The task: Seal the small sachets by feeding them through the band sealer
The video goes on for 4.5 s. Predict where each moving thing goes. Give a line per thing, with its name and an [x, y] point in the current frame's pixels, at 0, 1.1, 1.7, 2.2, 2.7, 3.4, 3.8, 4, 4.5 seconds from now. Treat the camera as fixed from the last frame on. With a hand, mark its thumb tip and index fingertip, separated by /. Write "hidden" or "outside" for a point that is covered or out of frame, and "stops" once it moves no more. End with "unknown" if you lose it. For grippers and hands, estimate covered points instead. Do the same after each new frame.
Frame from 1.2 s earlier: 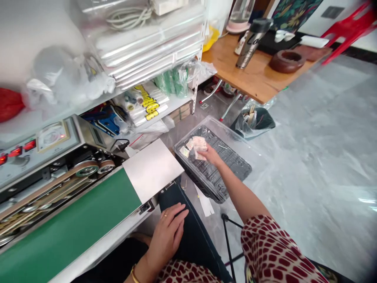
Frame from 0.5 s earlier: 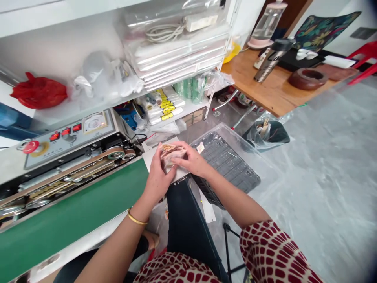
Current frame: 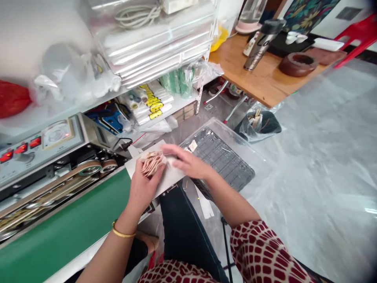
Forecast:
thick stack of sachets: [153, 163] [152, 166] [131, 214] [127, 231] outside outside outside outside outside
small bunch of sachets: [193, 145] [186, 153] [186, 155] [195, 150] [84, 241] hidden hidden hidden hidden
small printed sachet: hidden hidden hidden hidden hidden [85, 235] [112, 196] [114, 187] [84, 201]
left hand: [164, 167]/[155, 155] [163, 170]/[163, 164] [147, 213]/[150, 203] [140, 237]/[138, 197] outside/[73, 245] outside/[32, 269] outside/[27, 272] outside/[29, 272] outside/[47, 273]
right hand: [170, 164]/[161, 149] [188, 156]/[188, 154] [187, 159]/[186, 156] [187, 157]/[190, 146] [67, 250]/[84, 239] [66, 261]/[76, 231] [106, 207]/[112, 193] [111, 195]/[116, 188] [89, 191]/[100, 186]

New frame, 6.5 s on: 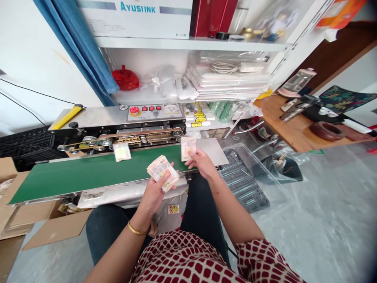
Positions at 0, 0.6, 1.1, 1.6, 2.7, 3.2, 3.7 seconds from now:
thick stack of sachets: [163, 173] [166, 168] [164, 168] [166, 165] [161, 163] [164, 168] [166, 164]
small printed sachet: [188, 149] [166, 146] [166, 146] [166, 146] hidden hidden hidden
small printed sachet: hidden hidden [192, 145] [165, 146] [165, 146] hidden hidden
small printed sachet: hidden hidden hidden hidden [171, 158] [179, 143] [140, 149]
left hand: [170, 173]/[170, 165] [172, 173]/[172, 164] [169, 168]/[170, 164] [173, 167]/[172, 162] [168, 162]/[167, 158] [169, 166]/[170, 163] [173, 164]/[173, 160]
right hand: [187, 153]/[186, 152] [182, 149]/[180, 147] [189, 146]/[192, 149] [178, 154]/[176, 154] [176, 159]/[175, 159] [187, 140]/[190, 139] [185, 154]/[184, 155]

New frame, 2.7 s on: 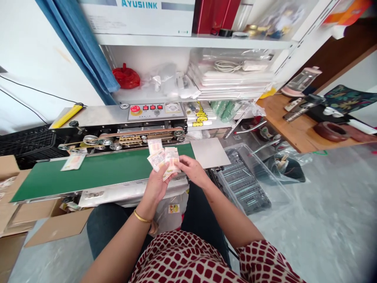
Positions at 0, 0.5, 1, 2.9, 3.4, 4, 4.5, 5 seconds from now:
small printed sachet: [172, 158] [181, 143] [141, 149] hidden hidden hidden hidden hidden
small printed sachet: hidden hidden hidden [194, 142] [160, 146] [160, 146] [160, 146] hidden
small printed sachet: hidden hidden hidden [168, 161] [170, 158] [128, 157] stops
left hand: [170, 162]/[169, 158] [170, 166]/[171, 163] [174, 164]/[175, 160] [168, 162]/[171, 159] [169, 159]/[173, 155] [173, 171]/[176, 164] [167, 193]/[172, 189] [171, 206]/[169, 203]
right hand: [178, 160]/[176, 159] [189, 140]/[191, 139] [186, 154]/[186, 155] [193, 145]/[193, 147] [176, 160]/[173, 158] [192, 138]/[194, 134] [274, 134]/[314, 113] [279, 148]/[296, 143]

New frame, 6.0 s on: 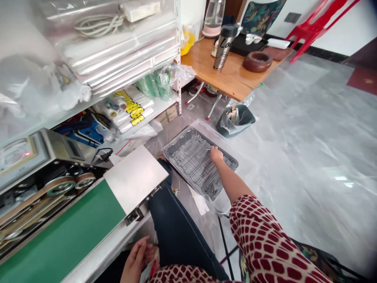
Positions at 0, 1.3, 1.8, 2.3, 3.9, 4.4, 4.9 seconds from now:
clear plastic bin: [206, 160] [208, 148] [240, 163] [277, 180] stops
small wooden sticks: [176, 191] [176, 191] [176, 191] [176, 191] [180, 180] [182, 181] hidden
left hand: [145, 241]/[148, 238] [174, 228]/[179, 223] [182, 232]/[189, 225] [187, 228]/[193, 222] [182, 222]/[192, 215] [188, 231]/[197, 227] [193, 202]/[199, 187]
right hand: [214, 152]/[212, 150] [255, 161]/[250, 156] unknown

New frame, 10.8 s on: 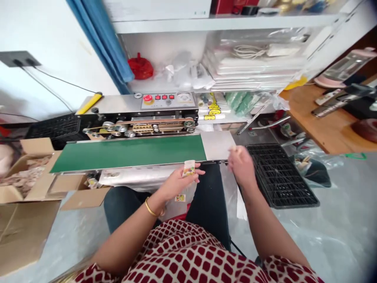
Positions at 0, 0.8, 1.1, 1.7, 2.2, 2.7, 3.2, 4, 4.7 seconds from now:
small printed sachet: [189, 168] [164, 187] [169, 176] [171, 179] [169, 180] [169, 179] [168, 177] [173, 178] [170, 177]
small wooden sticks: hidden [183, 165] [183, 164] [182, 160] [180, 161] [175, 160] [169, 153] [172, 165] hidden
left hand: [198, 175]/[201, 166] [155, 179]/[177, 185] [169, 185]/[173, 175] [164, 185]/[175, 176] [166, 182]/[175, 173] [165, 180]/[175, 175] [171, 185]/[175, 173] [170, 183]/[178, 171] [165, 177]/[173, 172]

